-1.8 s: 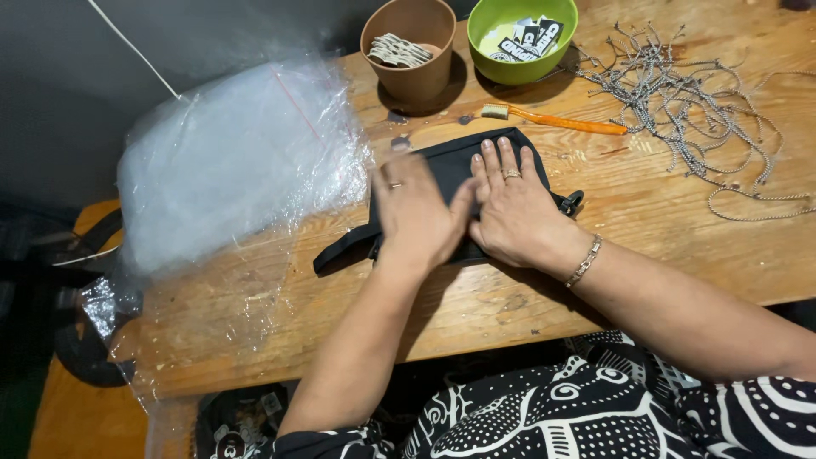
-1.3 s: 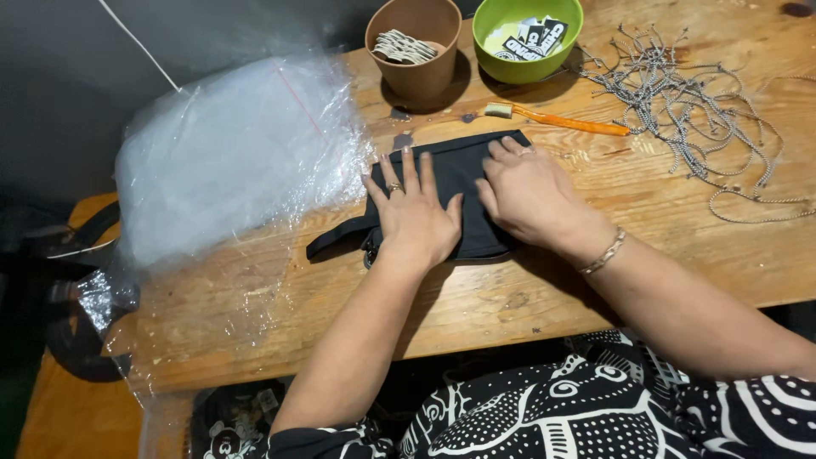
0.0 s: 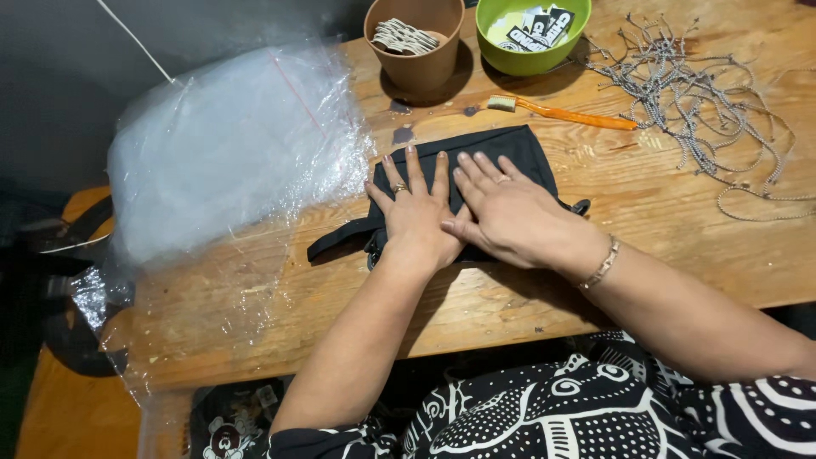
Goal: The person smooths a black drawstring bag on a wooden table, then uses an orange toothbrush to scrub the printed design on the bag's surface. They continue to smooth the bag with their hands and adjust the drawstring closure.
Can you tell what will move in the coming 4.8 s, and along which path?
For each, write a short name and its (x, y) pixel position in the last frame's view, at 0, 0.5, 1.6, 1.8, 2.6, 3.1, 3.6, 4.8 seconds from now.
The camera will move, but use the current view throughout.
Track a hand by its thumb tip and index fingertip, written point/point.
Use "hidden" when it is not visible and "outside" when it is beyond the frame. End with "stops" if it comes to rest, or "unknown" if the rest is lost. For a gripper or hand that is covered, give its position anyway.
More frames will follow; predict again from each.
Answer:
black zip pouch with printed design: (465, 195) (463, 195) (463, 192) (463, 191) (479, 154) (490, 188) (493, 212) (484, 209)
left hand: (469, 205)/(442, 160) (470, 195)/(439, 158) (459, 257)/(457, 174) (458, 274)/(458, 182) (424, 169)/(421, 146) (423, 179)/(412, 139) (427, 189)/(418, 183) (508, 205)/(481, 160)
right hand: (442, 226)/(458, 176) (480, 211)/(485, 163) (495, 254)/(483, 195) (511, 257)/(490, 198) (543, 126)/(552, 123) (550, 131)/(562, 111) (533, 142)/(543, 123) (478, 252)/(463, 206)

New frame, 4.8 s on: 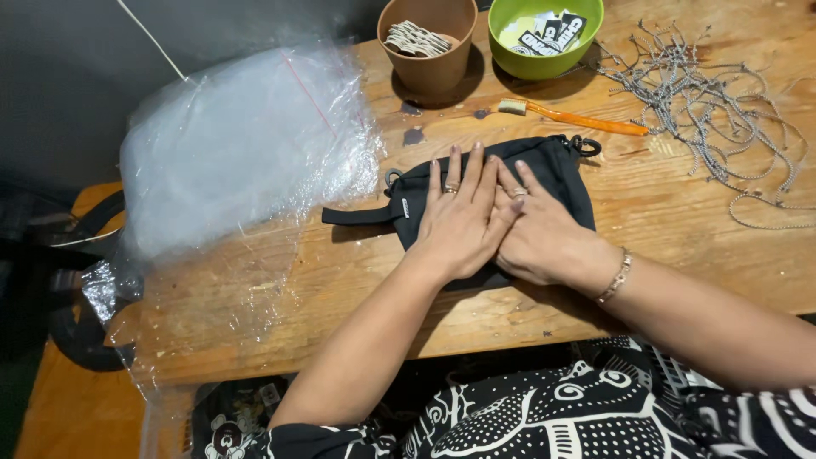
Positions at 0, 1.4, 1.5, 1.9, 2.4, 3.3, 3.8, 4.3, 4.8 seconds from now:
black zip pouch with printed design: (493, 212) (482, 201) (480, 201) (479, 198) (479, 198) (480, 194) stops
left hand: (518, 207)/(492, 162) (503, 192)/(472, 156) (500, 191)/(471, 155) (502, 193)/(470, 152) (503, 191)/(471, 154) (492, 176)/(461, 137) stops
right hand: (486, 254)/(472, 208) (476, 243)/(471, 182) (487, 240)/(485, 183) (477, 248)/(471, 191) (482, 236)/(473, 177) (456, 260)/(480, 239) (470, 228)/(470, 189) (483, 209)/(500, 159) (482, 215)/(495, 162)

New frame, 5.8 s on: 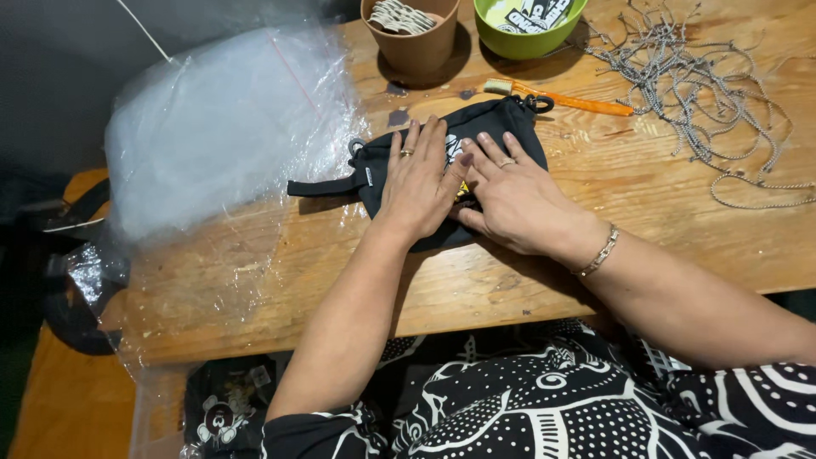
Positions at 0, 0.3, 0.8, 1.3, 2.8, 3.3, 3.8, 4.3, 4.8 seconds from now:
black zip pouch with printed design: (454, 173) (454, 175) (458, 175) (458, 173) (459, 170) (469, 194) (470, 220) (483, 224) (485, 225)
left hand: (470, 157)/(445, 125) (466, 155)/(444, 125) (468, 158)/(439, 121) (470, 157)/(435, 118) (492, 192)/(453, 138) (461, 159)/(444, 131) (414, 163)/(407, 163) (428, 157)/(415, 164) (397, 137)/(396, 134)
right hand: (456, 218)/(458, 164) (442, 233)/(444, 194) (455, 229)/(456, 203) (464, 217)/(465, 198) (478, 167)/(497, 116) (477, 164)/(474, 131) (499, 160)/(510, 149) (490, 172)/(517, 124) (466, 175)/(470, 159)

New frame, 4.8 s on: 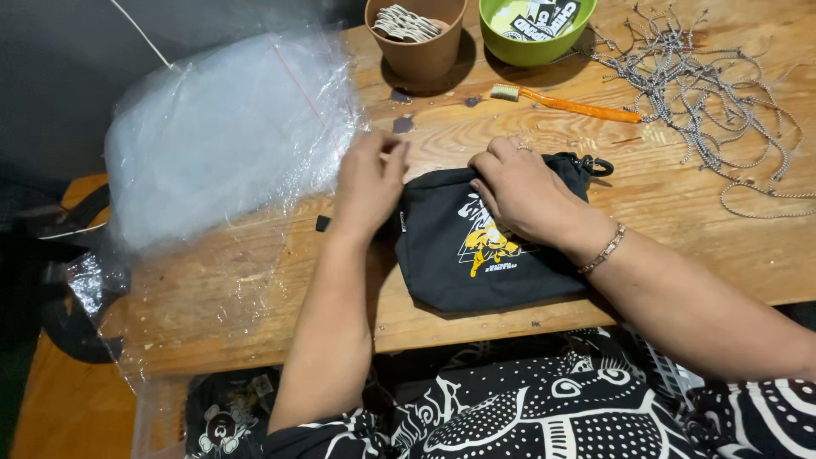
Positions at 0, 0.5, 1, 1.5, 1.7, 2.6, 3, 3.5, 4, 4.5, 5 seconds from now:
black zip pouch with printed design: (492, 235) (488, 236) (494, 232) (488, 226) (491, 232) (468, 192) (468, 181) (476, 190) (486, 207) (486, 205) (481, 193)
left hand: (403, 147)/(402, 143) (400, 179)/(401, 178) (426, 193)/(427, 186) (447, 173)/(436, 143) (497, 191)/(464, 139) (454, 164)/(424, 120) (502, 211)/(455, 148) (508, 225)/(466, 154) (514, 252)/(480, 169) (513, 251)/(455, 150) (511, 226)/(453, 143)
right hand: (473, 184)/(476, 168) (471, 180)/(471, 166) (470, 172)/(474, 159) (461, 191)/(466, 143) (467, 243)/(460, 176) (484, 183)/(495, 129) (511, 161)/(531, 110) (488, 170)/(504, 117) (503, 152)/(507, 118) (510, 148)/(516, 106) (491, 158)/(519, 98)

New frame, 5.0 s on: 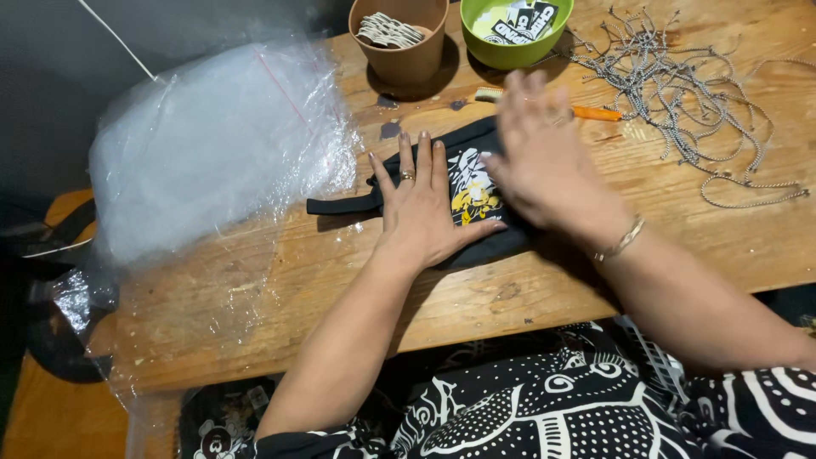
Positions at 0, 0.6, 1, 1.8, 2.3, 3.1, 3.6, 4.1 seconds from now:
black zip pouch with printed design: (469, 194) (475, 178) (472, 207) (466, 249) (469, 265) (436, 133) (441, 166) (449, 168)
left hand: (500, 225)/(440, 145) (438, 161)/(412, 135) (427, 193)/(391, 174) (447, 205)/(432, 181) (449, 207)/(445, 195) (378, 156)/(396, 166) (430, 156)/(410, 124) (441, 184)/(420, 148)
right hand: (478, 159)/(502, 100) (507, 133)/(527, 69) (509, 145)/(524, 103) (492, 170)/(482, 146) (487, 207)/(476, 192) (528, 152)/(518, 126) (452, 186)/(462, 118) (430, 213)/(439, 164)

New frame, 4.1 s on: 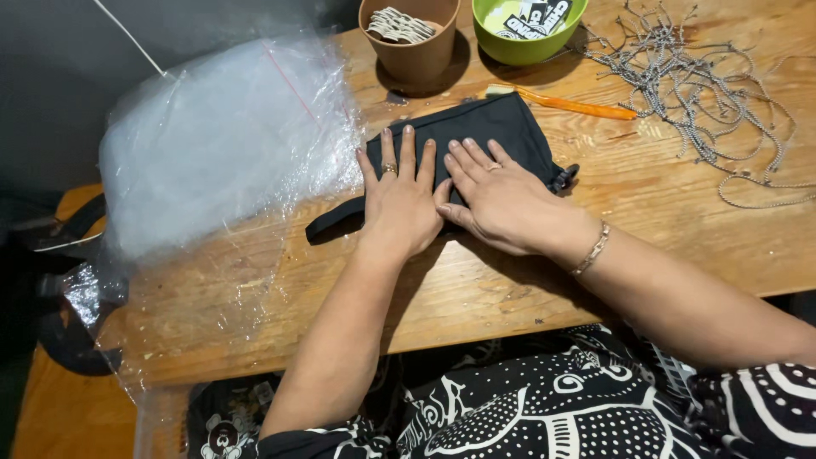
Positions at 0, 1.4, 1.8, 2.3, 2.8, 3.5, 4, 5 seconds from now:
black zip pouch with printed design: (459, 166) (457, 167) (454, 164) (452, 160) (452, 159) (447, 166) (434, 184) (436, 181)
left hand: (451, 182)/(430, 146) (438, 183)/(425, 145) (434, 182)/(424, 145) (430, 186)/(417, 145) (433, 185)/(416, 142) (433, 186)/(411, 147) (496, 170)/(471, 132) (466, 165)/(433, 130)
right hand: (439, 211)/(449, 162) (457, 217)/(460, 173) (439, 225)/(441, 185) (413, 202)/(420, 167) (439, 197)/(423, 174) (442, 157)/(454, 107) (477, 156)/(472, 108) (475, 162)/(481, 112)

